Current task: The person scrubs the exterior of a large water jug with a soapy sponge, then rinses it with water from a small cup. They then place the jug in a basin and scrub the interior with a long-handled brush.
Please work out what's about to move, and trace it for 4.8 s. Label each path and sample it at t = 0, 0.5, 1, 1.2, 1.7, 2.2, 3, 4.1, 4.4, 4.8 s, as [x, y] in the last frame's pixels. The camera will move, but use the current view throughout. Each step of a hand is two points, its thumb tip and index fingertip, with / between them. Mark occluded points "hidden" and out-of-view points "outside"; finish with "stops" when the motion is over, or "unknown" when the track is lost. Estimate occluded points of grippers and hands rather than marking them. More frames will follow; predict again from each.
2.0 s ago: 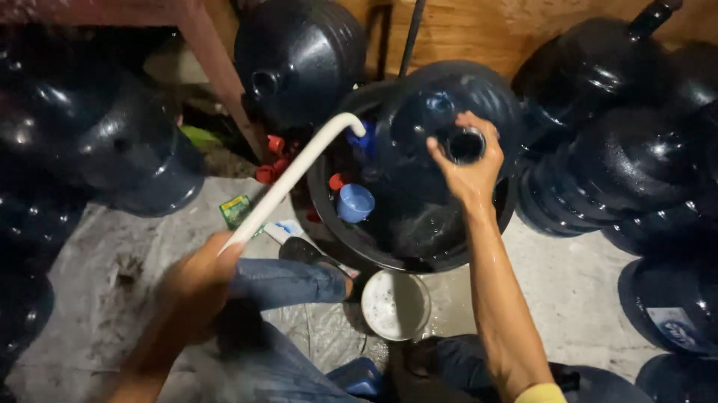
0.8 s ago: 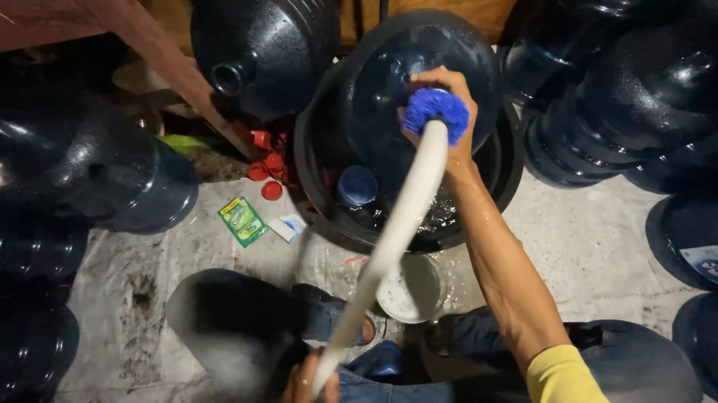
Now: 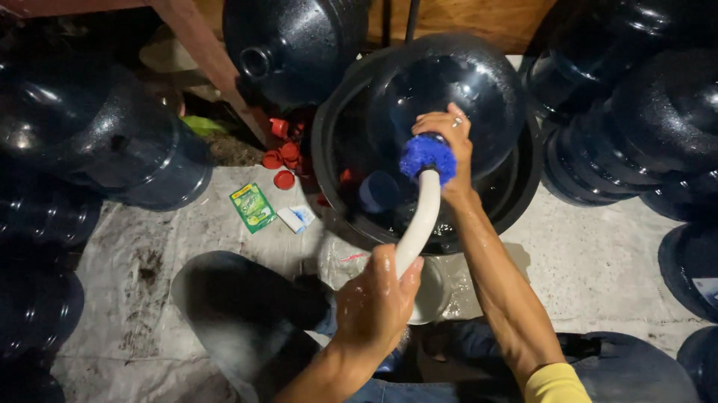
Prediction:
large dark blue water jug: [445, 110] [441, 127] [443, 125] [443, 133] [444, 143] [410, 164] [443, 121] [446, 125] [451, 130] [446, 135]
long white-handled brush with blue head: [408, 253] [393, 240] [376, 296] [394, 259] [371, 299] [360, 289] [374, 281] [397, 265] [406, 268] [408, 271]
left hand: [419, 270]/[394, 257] [415, 241]/[384, 246] [423, 272]/[376, 223] [417, 251]/[379, 219] [429, 246]/[390, 214] [370, 307]/[343, 274] [366, 315]/[369, 322] [371, 320]/[368, 343] [374, 328]/[377, 356] [388, 326]/[386, 354]
right hand: [419, 135]/[416, 135] [397, 167]/[422, 145] [397, 183]/[418, 162] [393, 195]/[413, 176] [396, 192]/[411, 185] [373, 261]/[371, 228] [439, 228]/[412, 223] [406, 219]/[397, 217] [410, 224]/[402, 219] [416, 232]/[403, 224]

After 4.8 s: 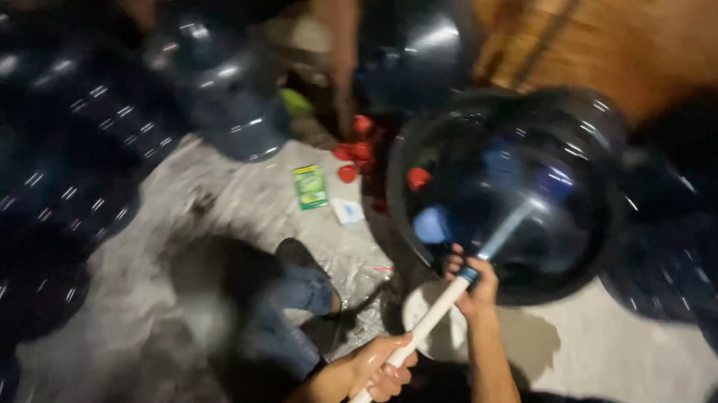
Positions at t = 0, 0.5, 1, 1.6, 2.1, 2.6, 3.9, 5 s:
large dark blue water jug: [533, 179] [523, 175] [511, 164] [534, 163] stops
long white-handled brush with blue head: [451, 293] [438, 285] [435, 277] [435, 278] [437, 268] [438, 275] [438, 270] [442, 276]
left hand: [414, 337]/[404, 363] [404, 329]/[399, 352] [402, 327]/[394, 341] [405, 327]/[397, 331] [399, 326]/[390, 338] [407, 326]/[395, 332] [408, 319]/[400, 330] [396, 321]/[396, 347]
right hand: [468, 261]/[456, 249] [454, 246]/[449, 239] [460, 248]/[444, 238] [447, 250]/[446, 239] [444, 247]/[464, 261] [444, 253]/[441, 249] [448, 249]/[445, 237] [453, 249]/[449, 237]

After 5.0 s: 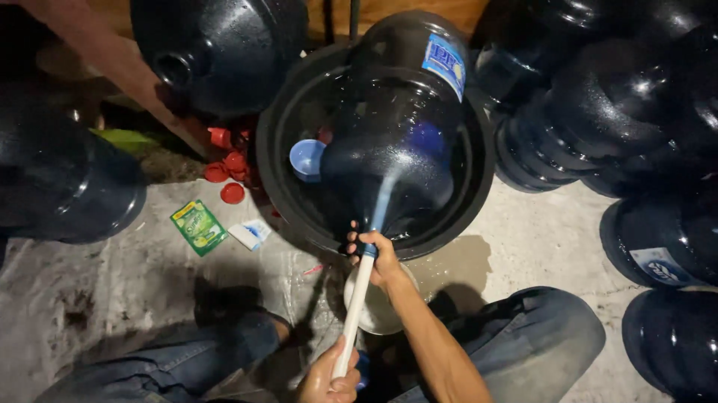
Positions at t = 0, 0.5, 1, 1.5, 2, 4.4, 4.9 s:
long white-handled brush with blue head: [366, 266] [361, 262] [364, 259] [356, 260] [352, 245] [371, 232] [375, 239]
left hand: [341, 336]/[351, 361] [353, 312]/[353, 337] [364, 325]/[354, 327] [352, 315]/[345, 294] [353, 300]/[342, 292] [338, 318]/[345, 347] [352, 312]/[357, 346]
right hand: [363, 238]/[355, 226] [361, 241]/[352, 228] [363, 238]/[353, 226] [352, 237]/[348, 231] [346, 233]/[347, 237] [353, 232]/[352, 238] [363, 235]/[359, 231]

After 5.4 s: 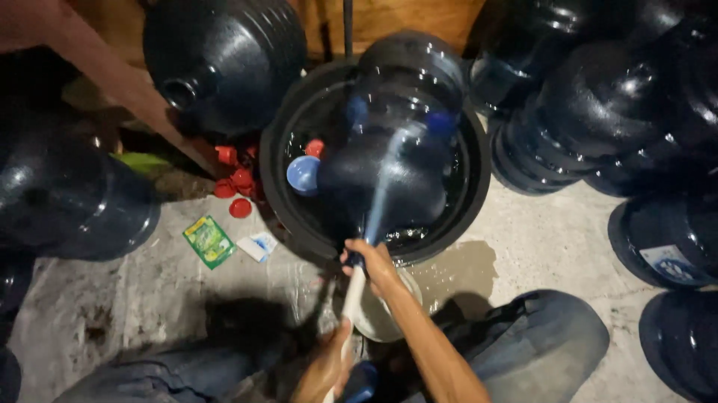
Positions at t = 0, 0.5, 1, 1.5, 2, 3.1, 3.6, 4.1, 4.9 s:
large dark blue water jug: [393, 137] [397, 139] [377, 147] [374, 138] [375, 138] [386, 134] [373, 137] [384, 131] [381, 127]
long white-handled brush with blue head: [362, 263] [371, 238] [345, 262] [347, 264] [346, 275] [360, 259] [353, 276] [359, 277] [354, 268]
left hand: [344, 319]/[346, 364] [343, 323]/[351, 355] [345, 284]/[341, 275] [336, 313]/[342, 319] [342, 306]/[345, 333] [339, 323]/[344, 353] [336, 331]/[344, 351] [339, 329]/[351, 360] [332, 344]/[340, 378]
right hand: [347, 242]/[348, 249] [351, 240]/[357, 245] [335, 250]/[334, 259] [339, 242]/[338, 250] [342, 247]/[340, 245] [350, 236]/[358, 235] [346, 233]/[344, 238] [346, 232]/[360, 229] [346, 233]/[350, 236]

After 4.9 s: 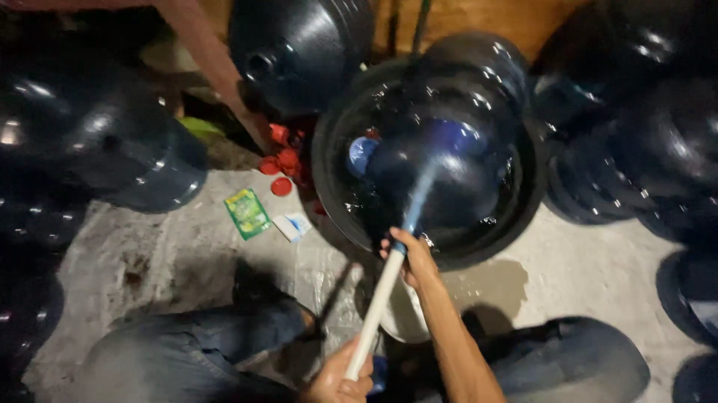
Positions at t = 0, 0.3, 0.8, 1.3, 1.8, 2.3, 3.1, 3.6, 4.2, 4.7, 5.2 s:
large dark blue water jug: [447, 134] [447, 137] [450, 142] [455, 139] [447, 142] [439, 148] [459, 148] [450, 139] stops
long white-handled brush with blue head: [392, 269] [390, 270] [398, 274] [394, 268] [398, 260] [381, 278] [394, 276] [392, 263] [392, 276] [386, 283] [381, 285]
left hand: [358, 339]/[361, 374] [353, 347]/[357, 375] [368, 328]/[371, 360] [363, 327]/[359, 366] [387, 311]/[383, 335] [376, 332]/[370, 321] [384, 344]/[379, 337] [380, 342]/[369, 341] [370, 358]/[369, 355] [386, 304]/[381, 298] [378, 305]/[378, 328]
right hand: [390, 233]/[393, 236] [388, 228]/[389, 235] [392, 231]/[411, 233] [387, 236]/[390, 240] [384, 240]/[389, 242] [379, 245]/[383, 249] [391, 245]/[393, 240] [390, 240]/[393, 246] [388, 236]/[387, 239] [388, 241]/[387, 234] [391, 241]/[389, 230]

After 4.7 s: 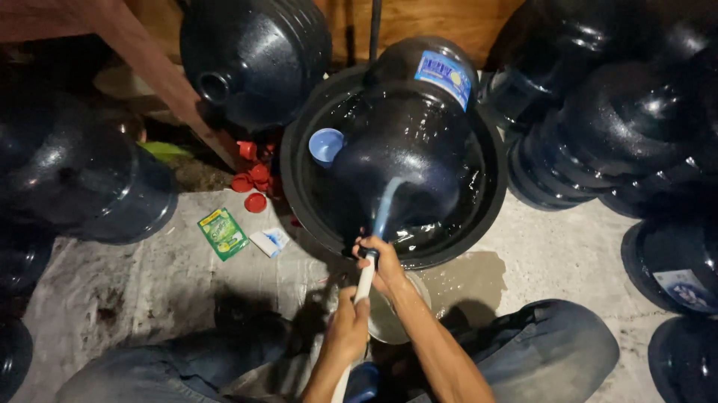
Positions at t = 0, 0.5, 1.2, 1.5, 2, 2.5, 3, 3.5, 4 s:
large dark blue water jug: [409, 140] [407, 137] [401, 142] [405, 144] [413, 152] [411, 151] [402, 150] [414, 143] [415, 154]
left hand: [365, 307]/[360, 302] [357, 309]/[360, 331] [361, 301]/[360, 316] [365, 315]/[367, 314] [372, 323]/[370, 318] [376, 323]/[374, 314] [373, 329]/[372, 317] [377, 339]/[367, 333] [374, 331]/[365, 327]
right hand: [362, 245]/[360, 237] [364, 244]/[361, 233] [354, 253]/[354, 250] [361, 253]/[355, 238] [363, 262]/[357, 245] [362, 262]/[356, 246] [357, 262]/[363, 255] [365, 248]/[372, 246] [358, 256]/[372, 254]

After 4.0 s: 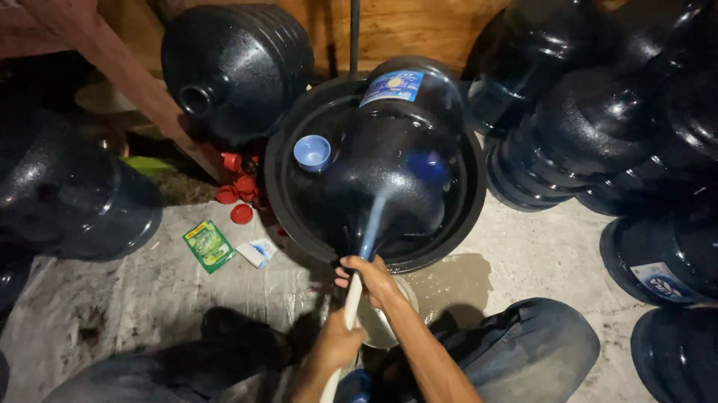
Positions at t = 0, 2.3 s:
large dark blue water jug: [396, 157] [391, 140]
left hand: [361, 332]/[352, 328] [346, 359]/[338, 343]
right hand: [343, 257]/[357, 256] [344, 239]/[356, 239]

